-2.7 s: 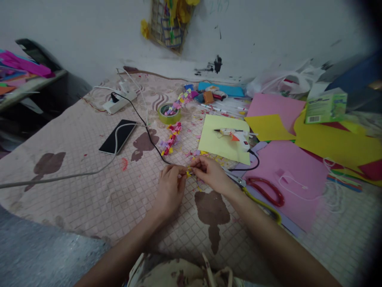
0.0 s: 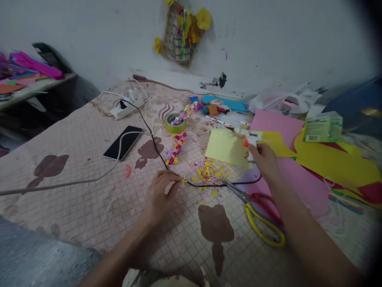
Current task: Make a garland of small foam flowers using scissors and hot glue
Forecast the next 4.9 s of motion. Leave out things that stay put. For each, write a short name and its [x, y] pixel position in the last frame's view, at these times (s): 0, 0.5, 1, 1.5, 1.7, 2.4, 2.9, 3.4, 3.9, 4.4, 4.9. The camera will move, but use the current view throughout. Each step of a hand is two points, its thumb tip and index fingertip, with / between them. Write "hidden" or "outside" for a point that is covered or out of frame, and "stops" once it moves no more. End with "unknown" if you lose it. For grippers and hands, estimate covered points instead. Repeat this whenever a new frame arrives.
white hot glue gun: [248, 143] [250, 138] [252, 135] [245, 169] [234, 178] [229, 182] [230, 183] [237, 163] [226, 138] [225, 141] [225, 141]
left hand: [178, 182]/[181, 182] [177, 183]/[182, 185] [179, 178]/[183, 179] [177, 184]/[180, 185] [177, 185]/[179, 187] [178, 187]/[180, 187] [178, 187]/[180, 188] [177, 185]/[178, 186] [180, 188]/[182, 190] [180, 191]/[183, 192] [180, 192]/[183, 192]

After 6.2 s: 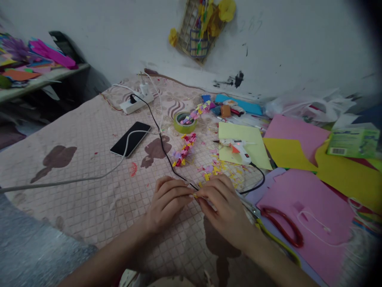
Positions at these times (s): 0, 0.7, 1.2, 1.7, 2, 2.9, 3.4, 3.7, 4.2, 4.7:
thread with yellow and pink foam flowers: [195, 195] [196, 197] [184, 187] [176, 196] [180, 198] [185, 201] [178, 200] [185, 203] [183, 203] [180, 204]
left hand: [188, 199]/[192, 201] [189, 197]/[192, 200] [182, 189]/[178, 183] [175, 193]/[172, 190] [168, 192]/[168, 190] [172, 205]/[171, 207] [173, 192]/[174, 192] [199, 183]/[202, 184] [201, 183]/[201, 185] [201, 191]/[198, 190]
right hand: [199, 197]/[197, 201] [198, 204]/[199, 192] [219, 184]/[216, 177] [216, 191]/[213, 193] [234, 190]/[230, 191] [224, 196]/[220, 197] [216, 198]/[211, 199] stops

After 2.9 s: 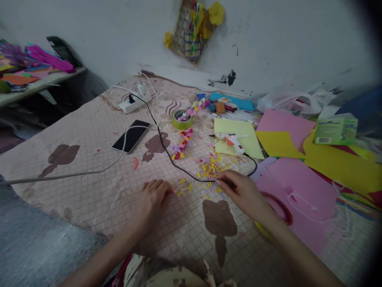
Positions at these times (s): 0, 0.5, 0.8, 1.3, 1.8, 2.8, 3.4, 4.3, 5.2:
thread with yellow and pink foam flowers: [184, 187] [178, 187] [185, 190] [183, 191] [180, 192] [200, 182] [207, 187] stops
small yellow foam flower piece: hidden hidden hidden hidden [198, 175] [202, 171] [199, 181] [206, 202] [202, 200]
left hand: [172, 193]/[172, 195] [173, 178]/[174, 179] [197, 172]/[199, 173] [199, 173]/[199, 175] [198, 177]/[195, 177] [204, 174]/[199, 174] [201, 184]/[197, 185] [207, 204]/[204, 207] [203, 201]/[201, 203]
right hand: [219, 181]/[216, 182] [212, 184]/[208, 185] [210, 185]/[207, 187] [210, 187]/[208, 188] [211, 185]/[209, 187] [228, 162]/[232, 172] [237, 155]/[237, 154] [219, 193]/[214, 190] [215, 205]/[210, 197]

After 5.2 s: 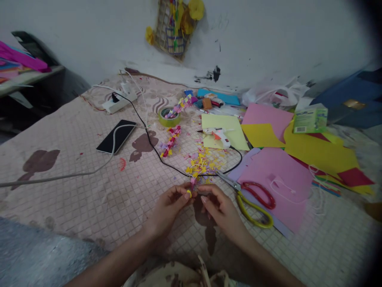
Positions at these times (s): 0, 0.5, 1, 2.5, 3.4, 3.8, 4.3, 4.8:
white hot glue gun: [220, 136] [220, 136] [220, 136] [220, 136] [220, 136] [218, 135] [238, 122] hidden
thread with yellow and pink foam flowers: [194, 182] [195, 181] [196, 181] [175, 191] stops
small yellow foam flower piece: [189, 194] [188, 192] [198, 199] [157, 212] [151, 212] [157, 201] [166, 185] [170, 167]
left hand: [191, 194]/[189, 197] [190, 193]/[188, 197] [198, 200]/[197, 203] [159, 212]/[156, 216] [149, 211]/[148, 215] [169, 217]/[173, 222] [166, 187]/[165, 191] [172, 169]/[170, 173]
right hand: [203, 197]/[198, 191] [209, 191]/[205, 188] [208, 193]/[203, 190] [224, 182]/[224, 186] [248, 146]/[250, 150] [219, 139]/[226, 141] [232, 132]/[235, 133] unknown

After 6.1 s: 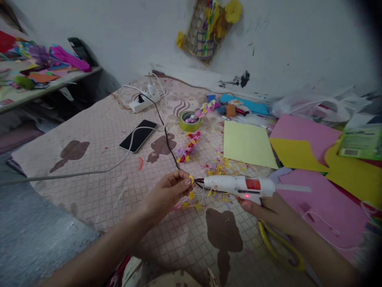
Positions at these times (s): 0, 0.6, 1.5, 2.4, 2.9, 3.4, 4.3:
white hot glue gun: [246, 187] [256, 148] [260, 150] stops
thread with yellow and pink foam flowers: [191, 203] [199, 204] [200, 200] [198, 197] [199, 198] [199, 200] [195, 203]
left hand: [194, 180]/[190, 184] [195, 204]/[197, 208] [200, 206]/[199, 209] [198, 210]/[200, 213] [198, 210]/[202, 210] [198, 210]/[201, 210] [182, 197]/[185, 197]
right hand: [238, 201]/[240, 206] [250, 154]/[251, 166] [259, 153]/[253, 162] stops

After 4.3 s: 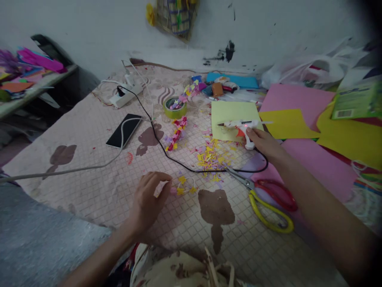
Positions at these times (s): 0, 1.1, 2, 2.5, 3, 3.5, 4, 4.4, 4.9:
thread with yellow and pink foam flowers: [183, 187] [182, 189] [214, 177] [213, 150] [212, 139] [213, 142] [212, 137] [213, 139] [215, 141]
left hand: [169, 183]/[172, 183] [170, 198]/[170, 199] [217, 160]/[210, 159] [231, 121]/[219, 122] [216, 107]/[209, 106] [215, 104]/[216, 99] [209, 101]/[203, 108] [213, 103]/[211, 103] [218, 104]/[216, 97]
right hand: [245, 129]/[244, 140] [197, 179]/[194, 181] [225, 153]/[223, 154] [211, 159]/[206, 141] [205, 154]/[201, 155] [210, 157]/[210, 166] [215, 159]/[212, 165] [221, 162]/[213, 167] [219, 162]/[212, 167]

